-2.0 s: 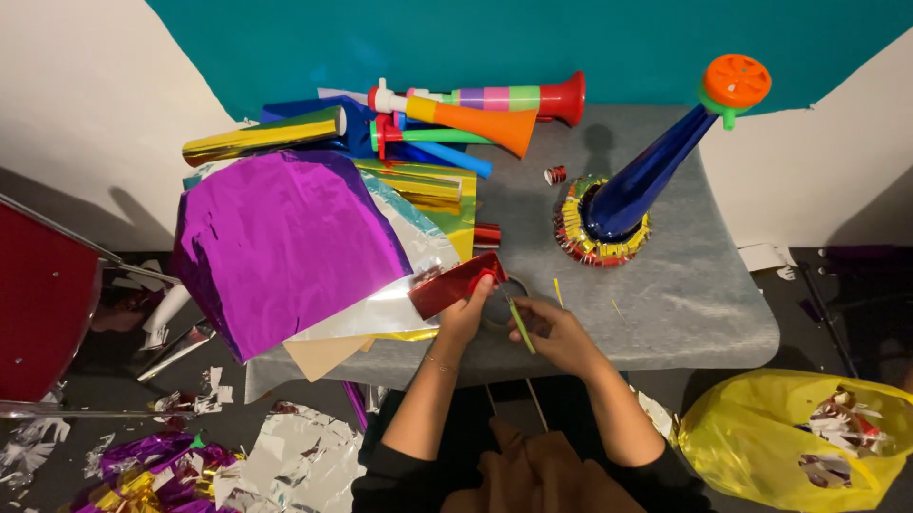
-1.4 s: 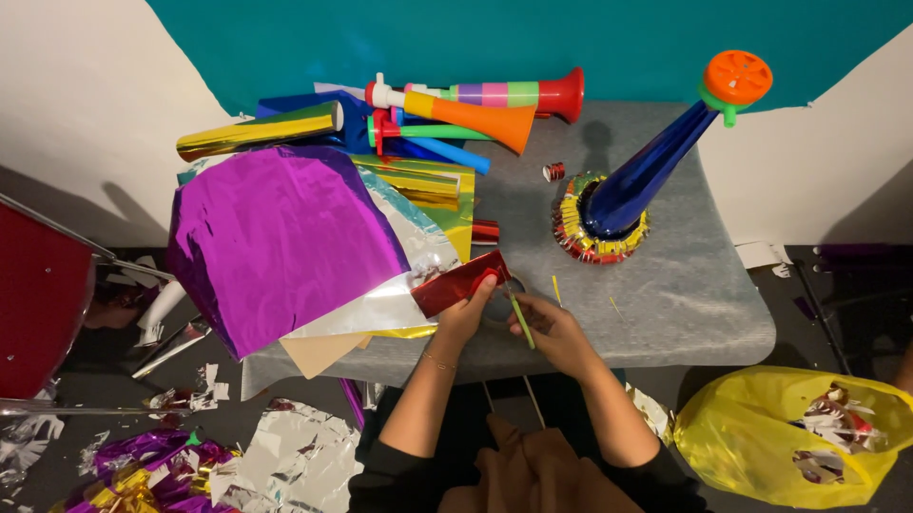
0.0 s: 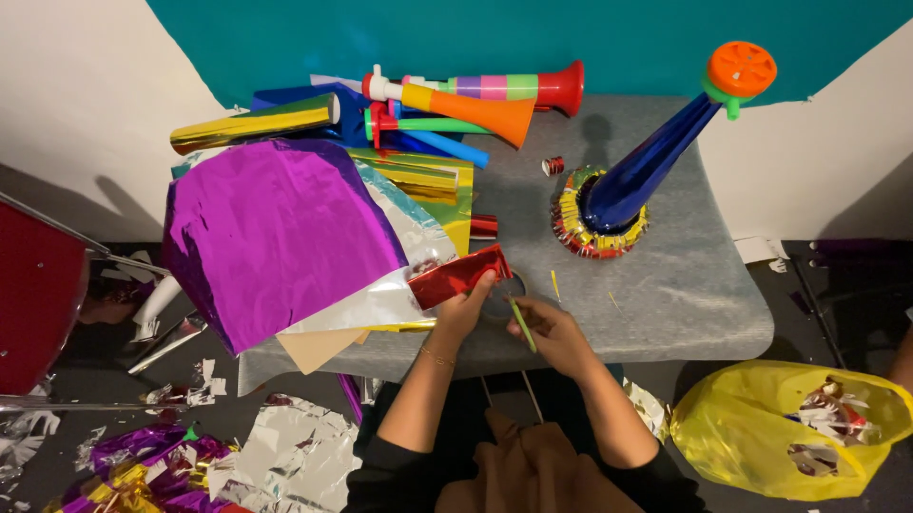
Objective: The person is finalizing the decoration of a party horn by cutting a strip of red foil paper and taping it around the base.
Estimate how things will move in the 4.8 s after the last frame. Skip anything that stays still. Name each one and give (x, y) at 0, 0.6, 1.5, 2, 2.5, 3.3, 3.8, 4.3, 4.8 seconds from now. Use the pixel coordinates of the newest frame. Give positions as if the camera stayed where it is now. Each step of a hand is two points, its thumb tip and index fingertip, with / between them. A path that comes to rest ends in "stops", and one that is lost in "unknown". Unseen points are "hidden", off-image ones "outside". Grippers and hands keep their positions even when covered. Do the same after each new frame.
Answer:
left hand: (498, 275)/(490, 299) (500, 278)/(490, 298) (507, 285)/(494, 287) (499, 279)/(494, 281) (499, 277)/(495, 279) (501, 283)/(493, 292) (501, 279)/(495, 290) (504, 282)/(495, 294) (502, 278)/(493, 298)

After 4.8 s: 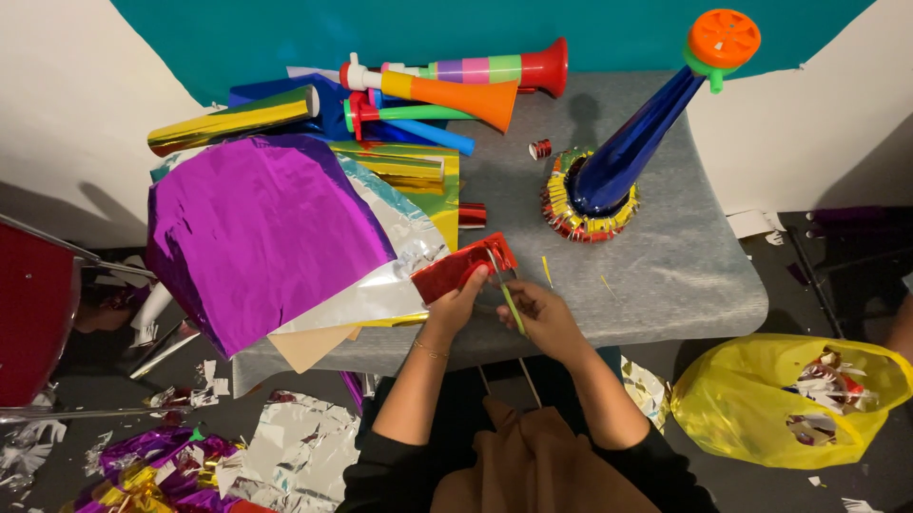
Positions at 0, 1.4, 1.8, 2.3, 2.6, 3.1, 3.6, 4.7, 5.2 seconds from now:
red foil strip: (464, 268) (469, 270) (469, 270) (467, 267) (473, 267) (476, 270) (480, 262) stops

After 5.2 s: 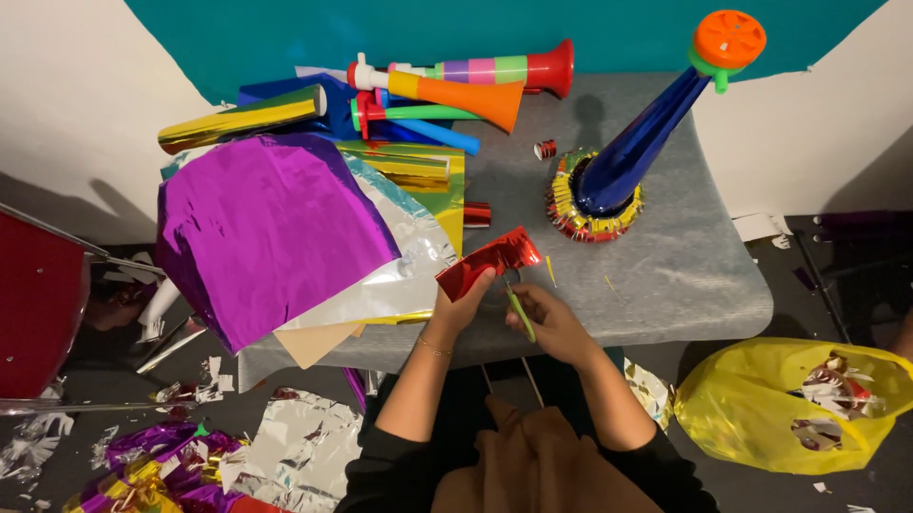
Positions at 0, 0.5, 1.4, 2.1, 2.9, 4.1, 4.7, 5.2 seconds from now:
red foil strip: (488, 262) (490, 264) (485, 259) (490, 258) (502, 255) (499, 255) (501, 256) (511, 254)

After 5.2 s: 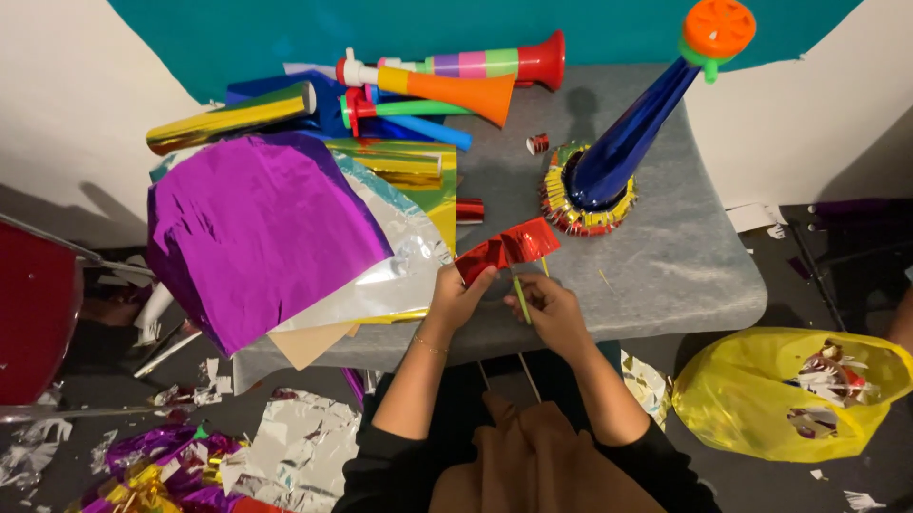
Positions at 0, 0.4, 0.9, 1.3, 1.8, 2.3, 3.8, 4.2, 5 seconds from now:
right hand: (509, 301)/(515, 280) (505, 316)/(507, 286) (510, 320)/(510, 296) (504, 308)/(505, 283) (504, 304)/(507, 283) (505, 311)/(509, 284) (507, 299)/(514, 281) (504, 310)/(507, 284) (504, 309)/(505, 284)

